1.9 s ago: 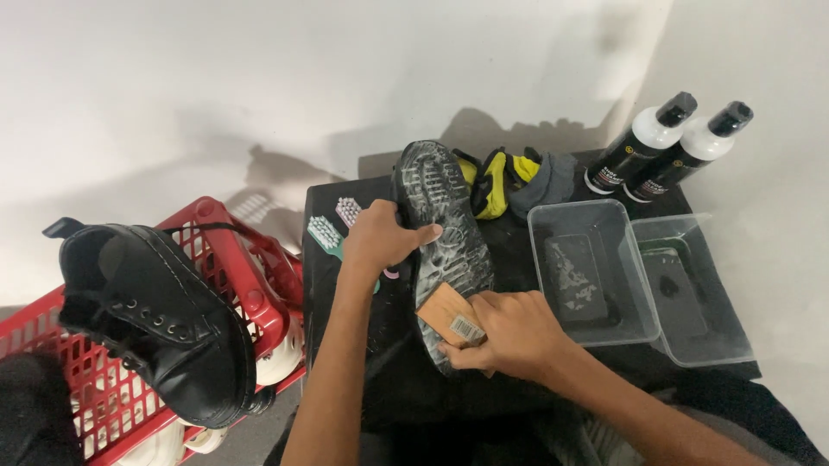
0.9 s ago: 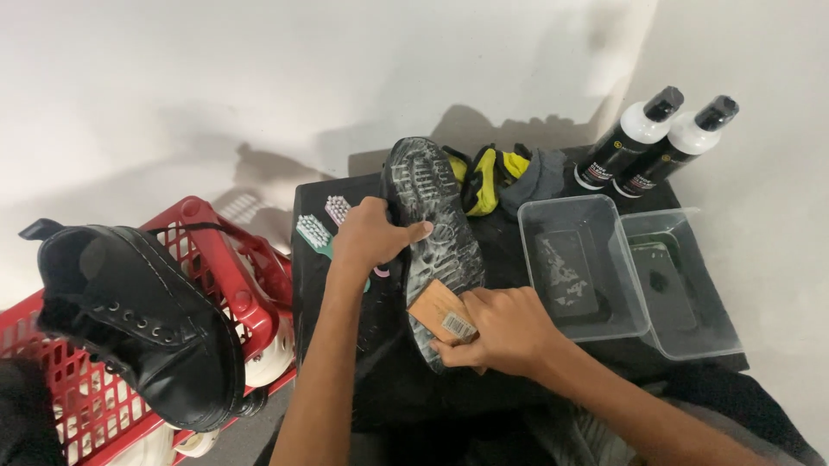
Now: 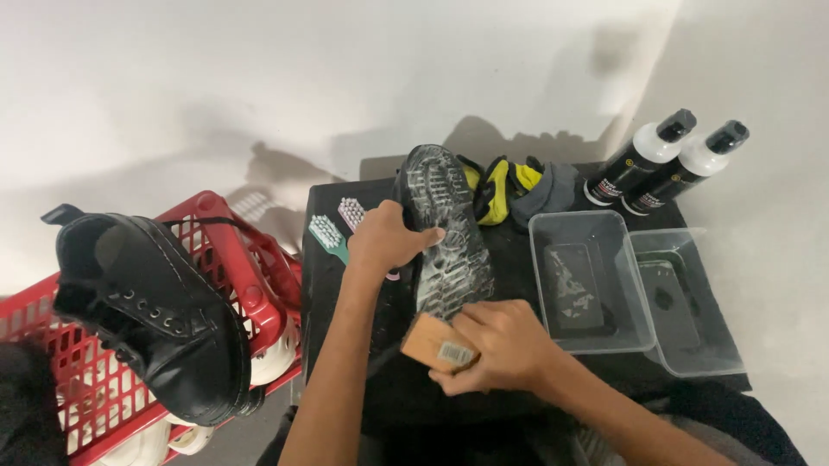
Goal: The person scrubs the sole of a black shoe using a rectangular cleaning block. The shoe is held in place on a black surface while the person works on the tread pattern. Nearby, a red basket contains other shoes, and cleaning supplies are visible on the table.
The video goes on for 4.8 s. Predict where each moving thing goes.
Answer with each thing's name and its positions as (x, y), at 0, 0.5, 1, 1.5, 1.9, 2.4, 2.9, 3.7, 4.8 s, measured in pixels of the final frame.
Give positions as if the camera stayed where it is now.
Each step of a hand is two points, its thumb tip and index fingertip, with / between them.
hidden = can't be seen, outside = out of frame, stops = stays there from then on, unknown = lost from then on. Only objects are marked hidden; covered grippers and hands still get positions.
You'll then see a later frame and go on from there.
black shoe with soapy sole: (449, 252) (449, 258) (457, 257) (433, 263) (438, 266) (445, 261) stops
wooden block scrub brush: (443, 347) (457, 328) (474, 304) (466, 305) (477, 290) (462, 303) (461, 316) (467, 310) (470, 295)
left hand: (442, 230)/(394, 230) (441, 235)/(382, 180) (444, 240)/(383, 181) (427, 246)/(366, 198) (448, 241)/(381, 207) (459, 240)/(390, 207) (463, 240)/(389, 205) (450, 245)/(395, 196) (447, 244)/(395, 188)
right hand: (436, 373)/(473, 343) (443, 358)/(487, 338) (453, 322)/(494, 334) (451, 339)/(497, 310) (463, 319)/(508, 306) (450, 327)/(483, 304) (447, 344)/(485, 319) (455, 337)/(488, 318) (452, 315)/(485, 305)

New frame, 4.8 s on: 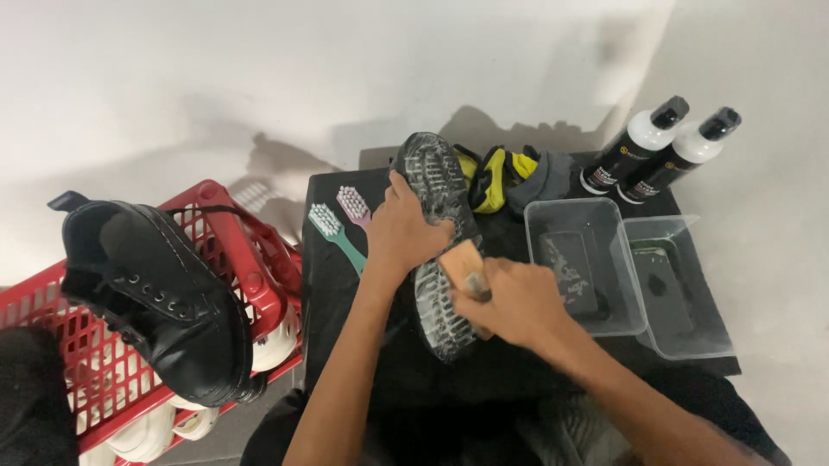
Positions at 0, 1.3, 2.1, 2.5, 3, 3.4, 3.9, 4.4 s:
black shoe with soapy sole: (448, 241) (439, 243) (437, 255) (437, 269) (444, 256) stops
wooden block scrub brush: (469, 277) (448, 313) (478, 274) (491, 280) (467, 305) (467, 317) (429, 367) (445, 327)
left hand: (447, 227)/(396, 173) (436, 225)/(383, 172) (440, 226)/(387, 189) (462, 233)/(410, 200) (450, 211)/(405, 204) (436, 214)/(413, 203) (434, 213)/(407, 203) (433, 216)/(405, 204)
right hand: (452, 296)/(484, 287) (451, 338)/(441, 290) (466, 284)/(478, 245) (486, 276)/(488, 250) (464, 323)/(470, 275) (462, 345)/(473, 304) (431, 380)/(430, 351) (438, 347)/(443, 317)

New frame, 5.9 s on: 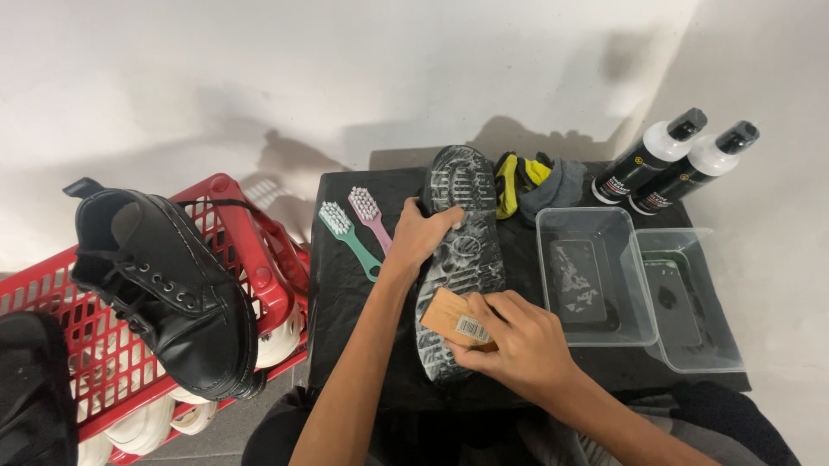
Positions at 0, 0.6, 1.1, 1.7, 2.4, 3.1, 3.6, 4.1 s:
black shoe with soapy sole: (461, 259) (462, 256) (459, 256) (455, 260) (453, 266) (463, 276) (438, 281) (437, 277)
wooden block scrub brush: (460, 322) (469, 299) (470, 274) (476, 276) (492, 276) (485, 229) (489, 186) (474, 213)
left hand: (458, 219)/(423, 202) (474, 216)/(418, 203) (467, 217)/(425, 207) (464, 223)/(421, 203) (456, 238)/(417, 209) (449, 196)/(439, 203) (433, 197)/(433, 203) (436, 193)/(432, 201)
right hand: (453, 337)/(471, 305) (465, 318)/(478, 282) (462, 292)/(481, 258) (465, 299)/(490, 257) (482, 306)/(497, 257) (470, 239)/(486, 209) (480, 209)/(479, 185) (478, 245)/(471, 221)

